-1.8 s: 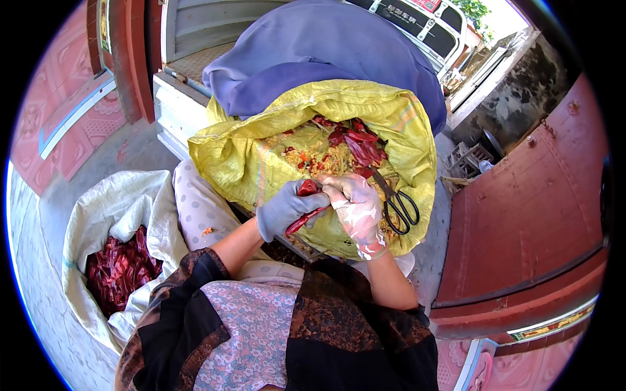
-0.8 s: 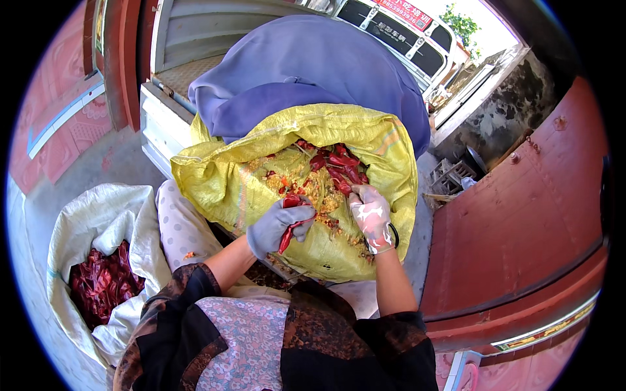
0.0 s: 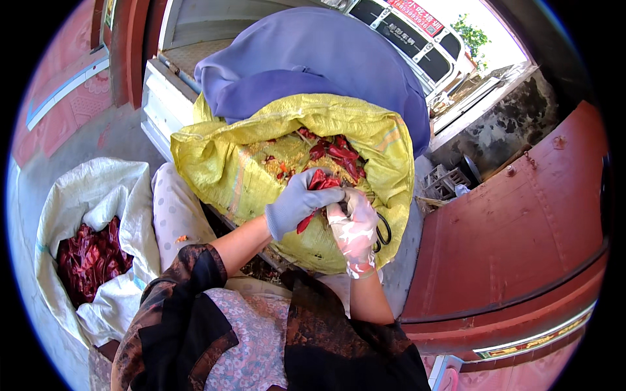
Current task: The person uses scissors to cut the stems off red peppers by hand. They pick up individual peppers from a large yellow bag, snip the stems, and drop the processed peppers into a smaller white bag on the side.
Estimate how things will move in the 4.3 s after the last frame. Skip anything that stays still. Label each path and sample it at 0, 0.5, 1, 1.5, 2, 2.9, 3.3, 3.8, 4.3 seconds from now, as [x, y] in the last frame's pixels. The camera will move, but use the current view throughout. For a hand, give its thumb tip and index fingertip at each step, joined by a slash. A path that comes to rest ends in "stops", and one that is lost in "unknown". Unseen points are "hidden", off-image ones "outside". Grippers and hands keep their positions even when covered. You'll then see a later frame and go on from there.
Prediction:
black-handled scissors: [382, 230] [382, 230] [382, 230] [382, 230] [382, 230] [382, 230] [382, 230] [382, 230] [363, 214]
bunch of dried red peppers: [314, 194] [305, 206] [298, 196] [290, 198] [273, 211] [201, 217] [234, 239] [249, 226] [249, 212]
dried red pepper: [331, 183] [317, 195] [316, 196] [311, 196] hidden hidden hidden hidden hidden
left hand: [340, 194]/[339, 185] [333, 210]/[332, 197] [319, 207]/[315, 208] [310, 206]/[311, 202] [298, 215]/[297, 219] [216, 223]/[222, 227] [253, 245]/[260, 245] [266, 232]/[268, 230] [268, 213]/[274, 211]
right hand: [335, 203]/[341, 193] [329, 201]/[330, 187] [322, 186]/[319, 186] [322, 183]/[311, 183] [296, 201]/[300, 199] [276, 236]/[277, 236] [262, 239]/[254, 219] [271, 236]/[268, 220] [374, 231]/[377, 220]

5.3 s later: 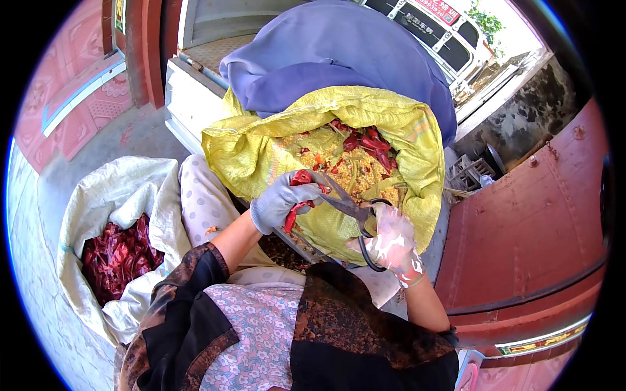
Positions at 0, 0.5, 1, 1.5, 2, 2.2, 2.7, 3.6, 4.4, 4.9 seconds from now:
black-handled scissors: [357, 212] [353, 214] [379, 200] [384, 194] stops
dried red pepper: hidden hidden hidden hidden [354, 160] [336, 191] [318, 201] [323, 196] hidden hidden
dried red pepper: hidden hidden hidden hidden hidden hidden hidden hidden [373, 146] [331, 188]
left hand: [318, 192]/[324, 189] [320, 202]/[325, 196] [320, 195]/[329, 196] [311, 201]/[312, 195] [307, 183]/[306, 184] [316, 188]/[316, 188] [321, 195]/[324, 197] [322, 201]/[325, 191] [304, 184]/[319, 183] [314, 190]/[329, 184]
right hand: [351, 244]/[371, 207] [344, 243]/[371, 220] [373, 218]/[393, 211] [359, 151]/[352, 137] [362, 150]/[355, 141] [346, 178]/[337, 171] [326, 188]/[328, 178] [362, 165]/[348, 166] [382, 157]/[385, 150] [331, 210]/[338, 204]

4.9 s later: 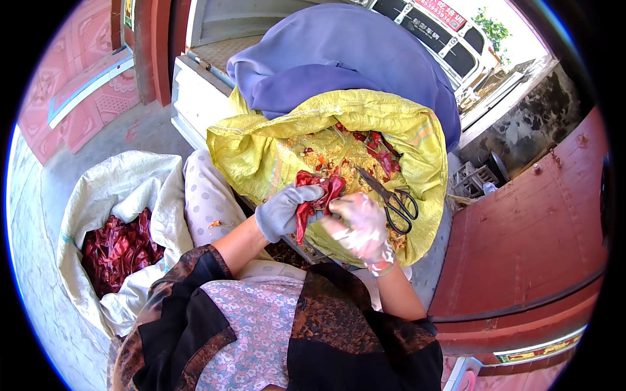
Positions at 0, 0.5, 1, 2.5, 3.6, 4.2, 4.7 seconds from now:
bunch of dried red peppers: [307, 195] [310, 201] [309, 204] [114, 225] hidden hidden hidden
dried red pepper: [334, 189] [333, 200] [327, 199] hidden hidden hidden hidden
dried red pepper: hidden hidden hidden [381, 153] [320, 186] [320, 187] [324, 192]
left hand: [317, 189]/[332, 184] [320, 200]/[334, 183] [324, 206]/[329, 208] [116, 231]/[102, 221] [326, 186]/[329, 190] [329, 183]/[332, 190] [330, 204]/[328, 213]
right hand: [333, 210]/[341, 204] [340, 187]/[339, 180] [333, 187]/[331, 188] [387, 163]/[393, 146] [323, 189]/[333, 162] [339, 180]/[340, 161] [332, 182]/[328, 181]

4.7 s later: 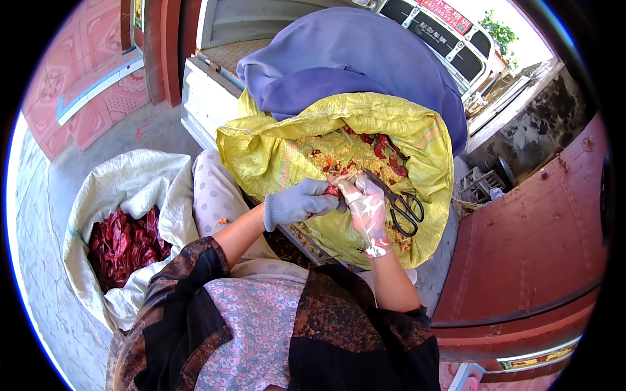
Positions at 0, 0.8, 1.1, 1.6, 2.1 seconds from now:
dried red pepper: [331, 193] [327, 191] [316, 186] [307, 184] [316, 172]
left hand: [337, 204]/[334, 213] [334, 200]/[340, 205] [324, 189]/[328, 201] [316, 187]/[320, 200] [331, 175]/[339, 179]
right hand: [339, 182]/[335, 181] [364, 173]/[360, 176] [377, 149]/[377, 144] [376, 145]/[375, 143] [370, 169]/[368, 164]

